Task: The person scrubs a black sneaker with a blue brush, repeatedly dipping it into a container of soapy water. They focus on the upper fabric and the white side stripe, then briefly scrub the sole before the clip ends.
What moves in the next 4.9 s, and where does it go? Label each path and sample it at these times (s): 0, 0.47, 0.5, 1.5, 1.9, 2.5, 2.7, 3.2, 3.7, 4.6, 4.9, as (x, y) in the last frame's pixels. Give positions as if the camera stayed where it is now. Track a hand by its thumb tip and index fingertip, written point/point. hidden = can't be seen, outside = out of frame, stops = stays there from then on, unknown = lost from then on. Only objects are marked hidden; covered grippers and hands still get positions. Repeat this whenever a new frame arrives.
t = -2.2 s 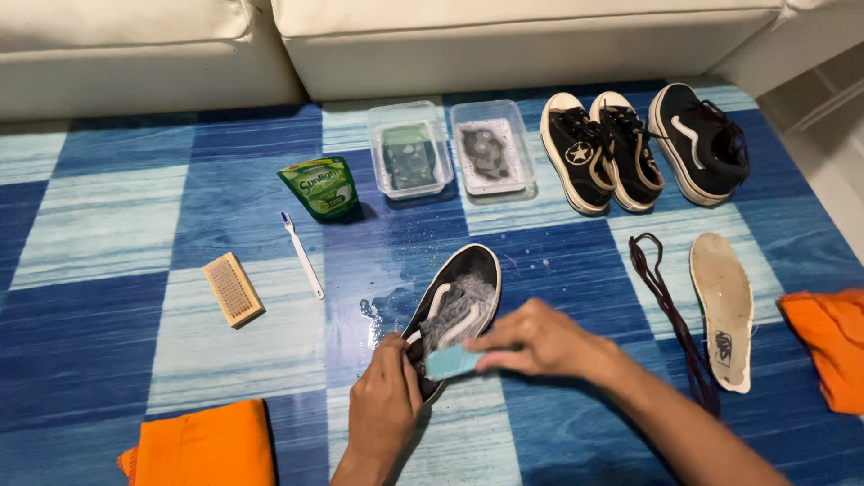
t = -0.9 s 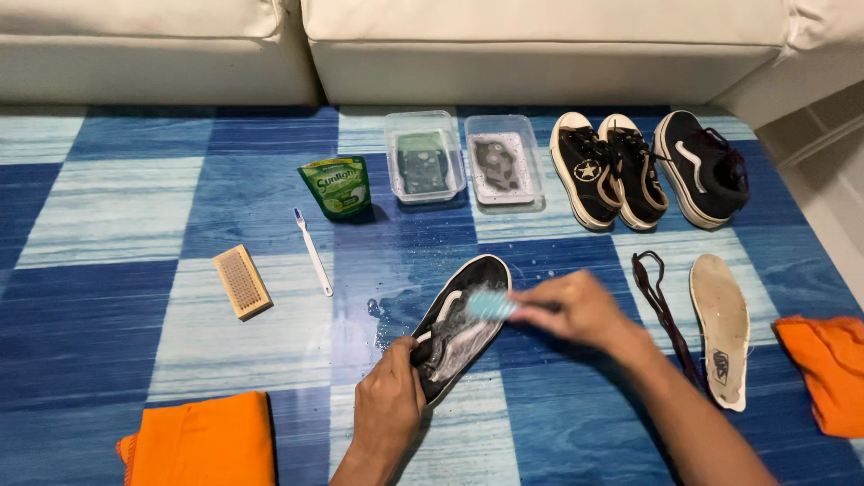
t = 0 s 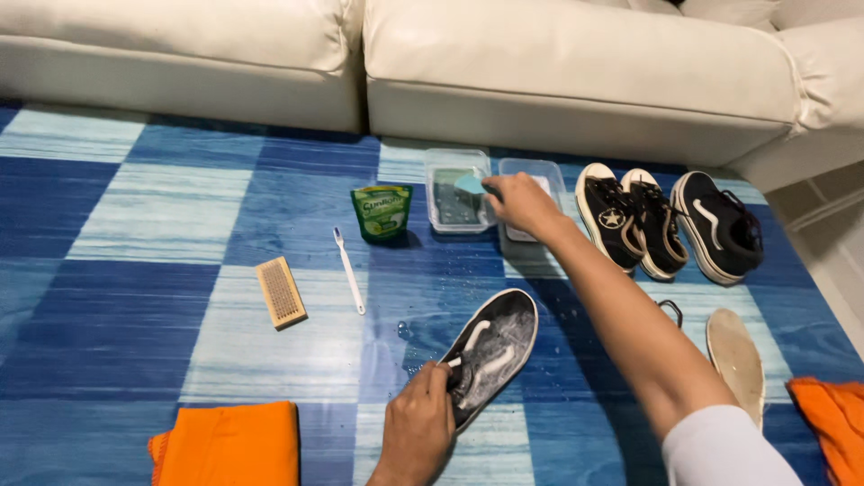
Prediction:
black sneaker with white stripe, unlaced: (485, 356) (485, 356) (485, 355) (485, 360) (485, 360) (502, 357) (500, 346) (493, 341) (493, 342) (497, 352) (467, 357)
blue scrub brush: (477, 184) (460, 196) (461, 197) (540, 303) (525, 308) (532, 310) (534, 299) (523, 324) (527, 309) (541, 332) (528, 353)
left hand: (444, 392)/(450, 374) (446, 388)/(450, 374) (446, 388)/(450, 373) (441, 391)/(449, 380) (442, 387)/(441, 384) (516, 413)/(490, 367) (513, 414)/(501, 340) (485, 390)/(486, 343) (490, 393)/(486, 342) (490, 406)/(497, 351) (431, 378)/(481, 357)
right hand: (489, 197)/(484, 182) (475, 196)/(480, 210) (475, 200)/(478, 212) (560, 308)/(557, 300) (543, 327)/(536, 304) (551, 323)/(539, 291) (551, 311)/(539, 285) (533, 337)/(523, 314) (535, 322)/(531, 301) (557, 341)/(546, 322) (537, 351)/(534, 338)

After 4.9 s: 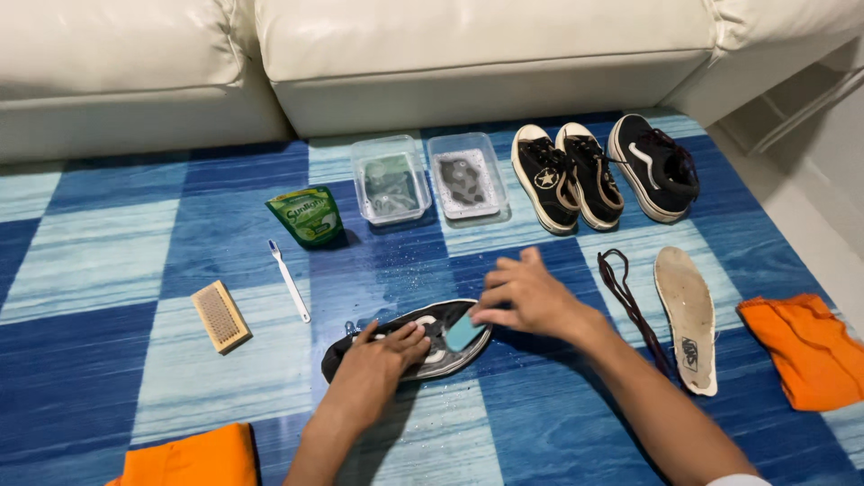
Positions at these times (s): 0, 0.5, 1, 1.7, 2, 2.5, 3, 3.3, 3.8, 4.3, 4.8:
blue scrub brush: (467, 328) (487, 305) (465, 340) (468, 333) (469, 326) (465, 327) (470, 311) (479, 311) (474, 304) (451, 309) (474, 311)
left hand: (382, 370)/(429, 340) (382, 376)/(427, 340) (406, 378)/(427, 340) (399, 378)/(427, 340) (396, 380)/(428, 338) (396, 377)/(429, 339) (409, 379)/(429, 338) (404, 375)/(432, 338) stops
right hand: (473, 325)/(473, 312) (494, 303)/(499, 291) (471, 330)/(473, 329) (474, 331)/(480, 317) (472, 319)/(480, 310) (471, 317)/(475, 302) (498, 300)/(483, 289) (521, 308)/(494, 299) (511, 307)/(487, 296) (475, 312)/(461, 304) (492, 306)/(481, 299)

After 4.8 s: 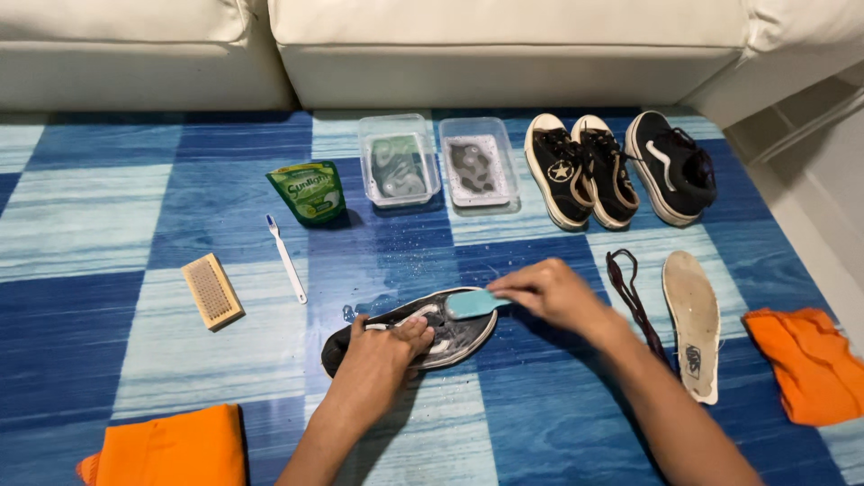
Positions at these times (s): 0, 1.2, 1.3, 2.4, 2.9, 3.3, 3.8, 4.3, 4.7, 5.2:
blue scrub brush: (479, 302) (471, 303) (492, 307) (478, 312) (486, 313) (482, 310) (478, 311) (476, 310) (484, 307) (496, 297)
left hand: (398, 362)/(431, 331) (420, 372)/(429, 328) (419, 370)/(430, 325) (420, 371)/(430, 330) (417, 374)/(433, 331) (417, 372)/(437, 334) (419, 377)/(438, 335) (422, 374)/(439, 334) (419, 369)/(438, 332) (411, 375)/(439, 333)
right hand: (498, 299)/(487, 291) (508, 315)/(480, 301) (519, 317)/(497, 302) (496, 298)/(503, 294) (500, 321)/(499, 311) (498, 320)/(499, 311) (493, 327)/(485, 307) (493, 329)/(482, 311) (501, 324)/(498, 306) (512, 316)/(511, 299)

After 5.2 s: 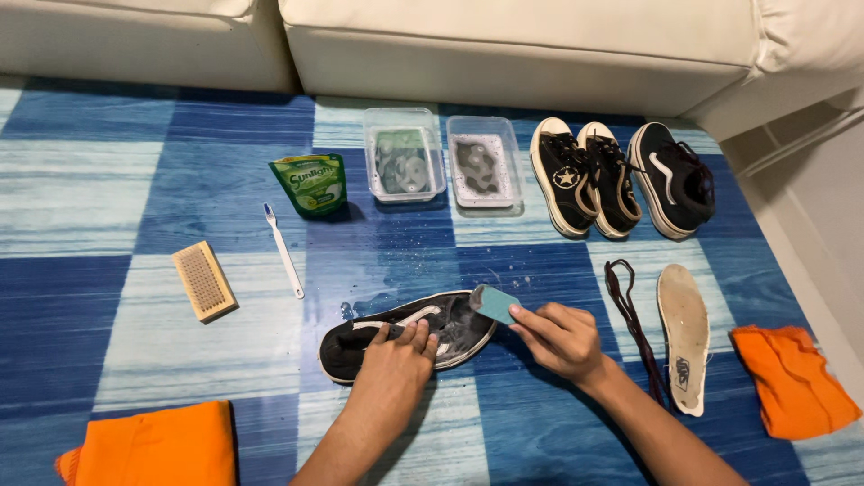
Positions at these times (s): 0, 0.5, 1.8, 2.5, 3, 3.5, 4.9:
black sneaker with white stripe, unlaced: (408, 335) (408, 334) (409, 333) (416, 328) (417, 335) (417, 334) (427, 339)
blue scrub brush: (499, 305) (512, 179) (491, 155) (515, 230) (481, 320) (455, 312) (448, 272)
left hand: (404, 376)/(435, 335) (403, 376)/(432, 336) (407, 369)/(431, 337) (408, 360)/(434, 341) (393, 363)/(388, 312) (397, 342)/(379, 330) (404, 363)/(390, 344)
right hand: (513, 324)/(514, 308) (522, 209)/(518, 183) (508, 150)/(503, 151) (539, 239)/(527, 228) (496, 343)/(487, 319) (475, 317)/(475, 314) (460, 294)/(455, 277)

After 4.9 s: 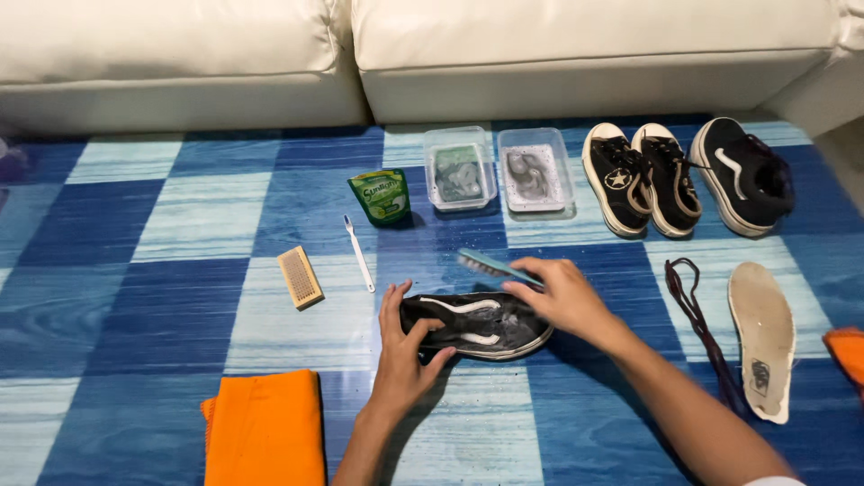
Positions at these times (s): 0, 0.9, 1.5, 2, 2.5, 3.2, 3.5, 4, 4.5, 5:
black sneaker with white stripe, unlaced: (475, 325) (466, 328) (480, 332) (482, 331) (497, 354) (512, 345) stops
blue scrub brush: (494, 267) (436, 280) (450, 281) (474, 284) (543, 332) (529, 356) (521, 357) (543, 315) (527, 360) (522, 361)
left hand: (455, 345)/(443, 328) (455, 348)/(447, 344) (454, 321)/(405, 286) (462, 312)/(401, 285) (492, 324)/(479, 274) (529, 313)/(543, 275) stops
right hand: (505, 285)/(502, 272) (459, 296)/(451, 283) (469, 312)/(465, 291) (488, 309)/(493, 300) (560, 337)/(547, 317) (543, 358)/(529, 348) (528, 366)/(530, 351) (549, 327)/(553, 311) (534, 371)/(538, 351) (530, 371)/(539, 352)

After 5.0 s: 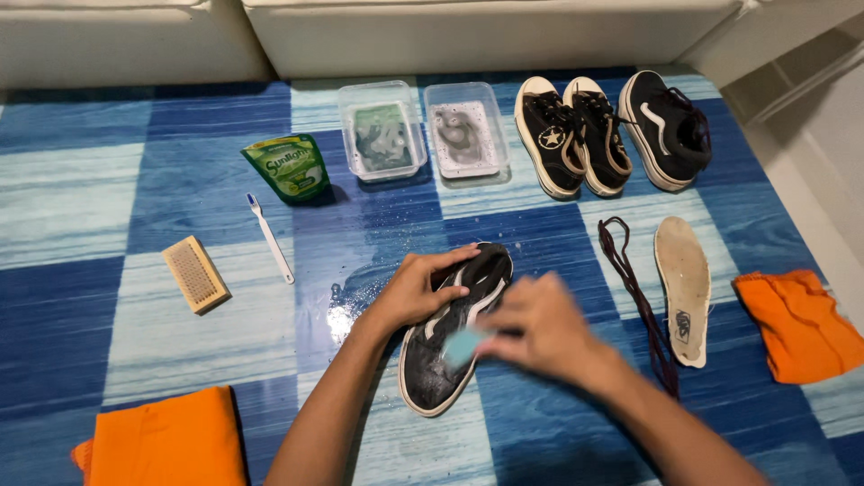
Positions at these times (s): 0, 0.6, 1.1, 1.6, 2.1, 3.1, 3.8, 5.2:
blue scrub brush: (466, 346) (495, 307) (458, 373) (489, 299) (489, 306) (482, 296) (471, 300) (497, 183)
left hand: (468, 291)/(479, 251) (466, 291)/(477, 251) (465, 291)/(476, 252) (465, 290)/(478, 252) (465, 288)/(478, 252) (462, 278)/(477, 252) (459, 274)/(478, 254) (458, 272)/(477, 251)
right hand: (474, 356)/(483, 333) (504, 316)/(508, 299) (464, 387)/(469, 363) (503, 309)/(507, 292) (499, 317)/(505, 299) (494, 305)/(498, 288) (486, 312)/(488, 298) (519, 212)/(511, 185)

